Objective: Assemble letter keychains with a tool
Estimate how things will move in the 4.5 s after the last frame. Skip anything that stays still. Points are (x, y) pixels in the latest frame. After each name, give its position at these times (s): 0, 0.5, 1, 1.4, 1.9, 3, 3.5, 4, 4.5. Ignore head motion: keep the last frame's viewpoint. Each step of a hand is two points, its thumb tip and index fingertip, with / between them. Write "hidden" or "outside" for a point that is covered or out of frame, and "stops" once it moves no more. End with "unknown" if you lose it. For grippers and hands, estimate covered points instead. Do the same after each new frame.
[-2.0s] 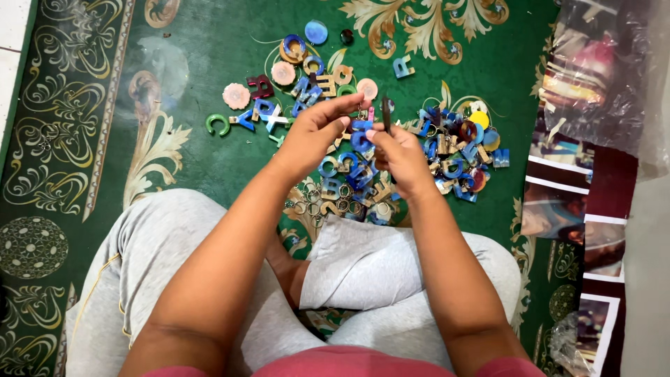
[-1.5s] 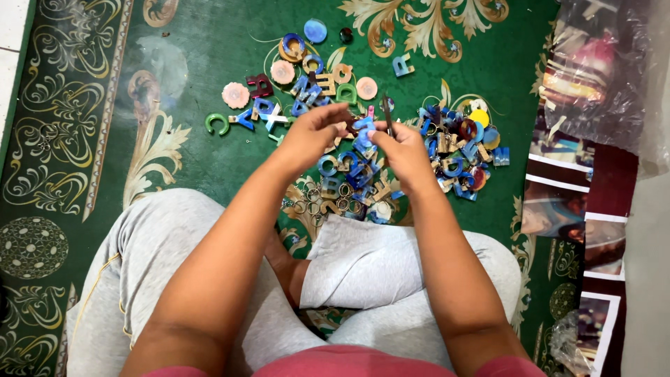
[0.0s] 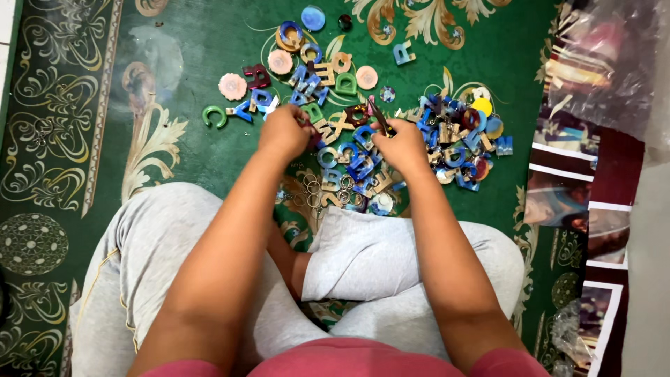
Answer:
black-handled pliers: (380, 120) (351, 127) (348, 143) (347, 146) (349, 143) (339, 166) (338, 166) (337, 166) (368, 125)
dark red resin letter: (313, 138) (332, 132) (333, 156) (335, 161) (336, 159) (330, 179) stops
metal key ring with chain: hidden hidden hidden (291, 151) (313, 118) (312, 110) (319, 110) (326, 110) (334, 110)
left hand: (310, 130)/(308, 123) (326, 122)/(330, 120) (277, 138)/(272, 140) (283, 140)/(275, 137) (314, 121)/(314, 121) (311, 102)/(311, 100) (285, 139)/(284, 142) (299, 143)/(290, 139) (329, 108)/(329, 108)
right hand: (374, 140)/(371, 130) (339, 148)/(340, 119) (337, 151)/(334, 145) (337, 160)/(341, 155) (340, 156)/(345, 152) (333, 182)/(338, 172) (335, 180)/(338, 170) (334, 182)/(338, 172) (354, 138)/(354, 132)

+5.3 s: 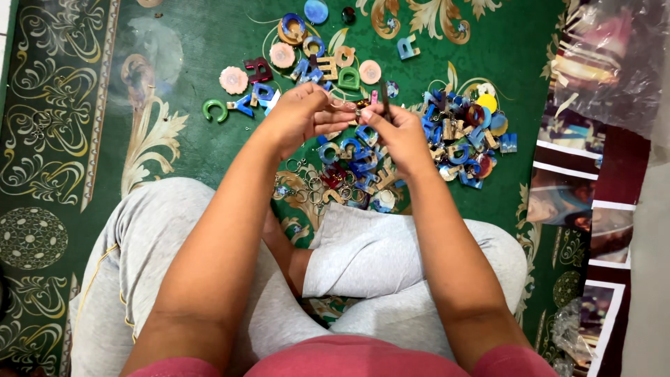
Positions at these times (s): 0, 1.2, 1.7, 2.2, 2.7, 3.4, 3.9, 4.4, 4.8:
black-handled pliers: (385, 107) (380, 112) (383, 107) (373, 119) (368, 119) (367, 122) (362, 122) stops
metal key ring with chain: (340, 103) (352, 117) (358, 109) (343, 93) (345, 94) (347, 99) (343, 101) stops
left hand: (334, 97)/(335, 98) (353, 119)/(354, 114) (356, 111)/(358, 108) (341, 89)/(346, 90) (345, 90)/(350, 90) (344, 93)/(352, 99) (341, 96)/(338, 113) (334, 104)/(333, 119) (336, 103)/(340, 118)
right hand: (363, 114)/(365, 110) (360, 119)/(360, 114) (366, 112)/(364, 106) (383, 144)/(360, 119) (367, 144)/(355, 125) (369, 144)/(356, 127) (367, 151)/(353, 134) (365, 150)/(352, 130) (365, 147)/(354, 128)

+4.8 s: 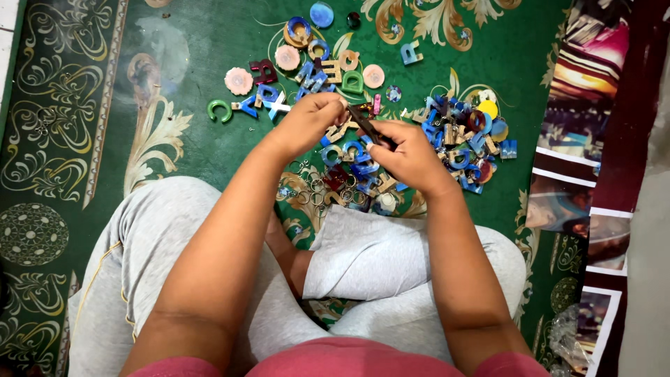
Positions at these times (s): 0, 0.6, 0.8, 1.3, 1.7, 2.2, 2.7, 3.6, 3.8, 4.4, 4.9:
black-handled pliers: (365, 126) (375, 122) (375, 122) (372, 122) (372, 124) (378, 116) (378, 122) (368, 132) (368, 132) (369, 131) (374, 123)
blue and gold letter M: (332, 133) (332, 133) (332, 133) (329, 131) (331, 132) (330, 98) (338, 101) (336, 114) (336, 115) (338, 118) (344, 113)
metal key ring with chain: (345, 108) (356, 105) (357, 105) (354, 107) (354, 107) (359, 98) (360, 107) (349, 115) (349, 115) (349, 115) (354, 108)
left hand: (342, 106)/(344, 121) (323, 146)/(319, 127) (327, 146)/(316, 123) (330, 151)/(313, 126) (330, 146)/(315, 123) (330, 95)/(331, 83) (343, 95)/(342, 88) (342, 75)/(348, 107) (342, 78)/(347, 110) (347, 84)/(345, 116) (344, 83)/(349, 98)
right hand: (369, 150)/(358, 131) (376, 146)/(367, 127) (375, 147)/(367, 127) (375, 148)/(364, 130) (373, 147)/(363, 131) (380, 146)/(371, 127) (381, 148)/(368, 135) (372, 154)/(358, 139) (371, 154)/(356, 138) (374, 158)/(361, 144) (378, 148)/(366, 135)

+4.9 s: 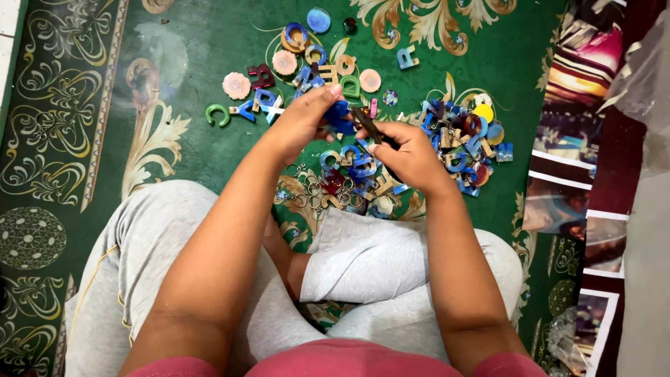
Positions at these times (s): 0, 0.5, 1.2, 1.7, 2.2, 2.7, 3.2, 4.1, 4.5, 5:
black-handled pliers: (370, 127) (366, 124) (362, 125) (369, 125) (366, 126) (367, 126) (369, 127) (374, 126) (390, 116) (392, 123)
blue and gold letter M: (338, 116) (340, 109) (340, 109) (352, 118) (352, 122) (353, 121) (353, 122) (356, 120) (360, 117) (368, 130)
left hand: (339, 87)/(344, 102) (347, 102)/(345, 96) (341, 102)/(344, 100) (345, 100)/(350, 99) (352, 100)/(355, 99) (352, 101)/(354, 99) (353, 102)/(355, 101) (356, 116)/(355, 106) (348, 108)/(348, 107) (338, 119)/(344, 99)
right hand: (373, 151)/(362, 138) (368, 147)/(359, 128) (370, 145)/(360, 133) (375, 146)/(365, 135) (360, 148)/(370, 143) (358, 143)/(371, 143) (365, 145)/(368, 144) (371, 138)/(372, 145) (379, 119)/(379, 130) (378, 130)/(379, 128)

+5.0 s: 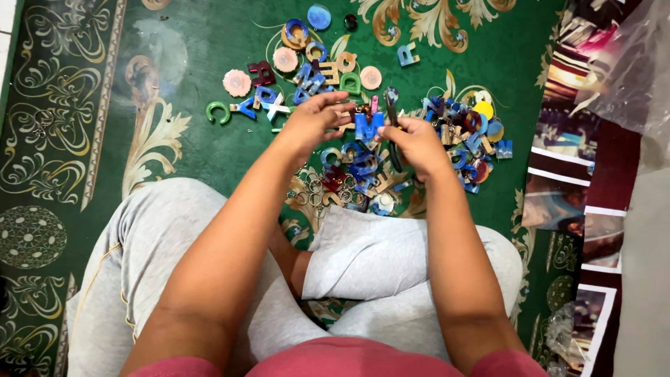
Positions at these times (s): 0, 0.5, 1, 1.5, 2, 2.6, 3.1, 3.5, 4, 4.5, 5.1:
black-handled pliers: (393, 119) (474, 128) (482, 139) (479, 175) (425, 166) (381, 185) (377, 173) (379, 171) (382, 173) (389, 168) (401, 145)
blue and gold letter M: (368, 127) (458, 117) stops
metal key ring with chain: hidden hidden hidden hidden (317, 156) (351, 180) (349, 174) hidden hidden hidden (358, 158)
left hand: (339, 115)/(345, 95) (306, 117)/(308, 105) (277, 128)/(279, 124) (292, 161)/(292, 157) (311, 155)/(315, 150) (339, 179)/(347, 164) (343, 174)/(351, 156) (280, 161)/(284, 160) (306, 182)/(308, 187) (333, 192)/(326, 188) (346, 155)/(345, 149)
right hand: (379, 127)/(379, 125) (463, 128)/(463, 132) (479, 139)/(483, 139) (465, 174)/(480, 173) (412, 176)/(415, 166) (358, 195)/(365, 188) (358, 181)/(365, 174) (359, 179)/(369, 175) (363, 180)/(371, 175) (370, 174)/(376, 170) (382, 143)/(388, 144)

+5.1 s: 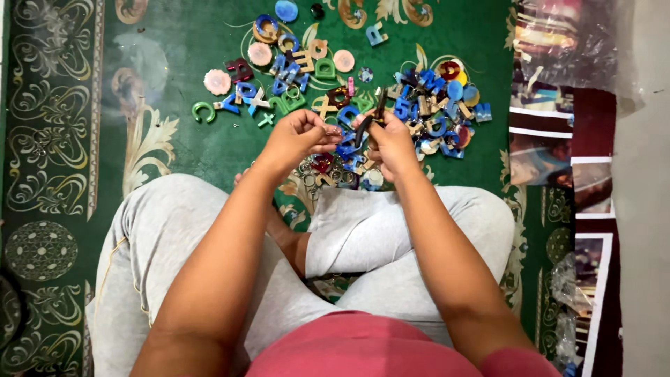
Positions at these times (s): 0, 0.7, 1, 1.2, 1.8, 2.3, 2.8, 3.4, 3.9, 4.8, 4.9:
black-handled pliers: (376, 115) (375, 116) (372, 117) (361, 125) (365, 123) (367, 125) (353, 142) stops
metal key ring with chain: (337, 133) (338, 127) (331, 137) (341, 139) (342, 138) (342, 133) (330, 115) stops
left hand: (325, 132)/(324, 127) (322, 123)/(324, 119) (331, 142)/(326, 125) (337, 139)/(341, 132) (341, 143)/(343, 137) (341, 138)/(342, 131) (327, 115)/(330, 114) stops
right hand: (357, 116)/(363, 116) (353, 126)/(365, 121) (351, 129)/(362, 120) (345, 140)/(350, 128) (345, 136)/(352, 124) (346, 134)/(353, 123) (348, 158)/(345, 153) (346, 158)/(340, 152) (352, 158)/(343, 154) stops

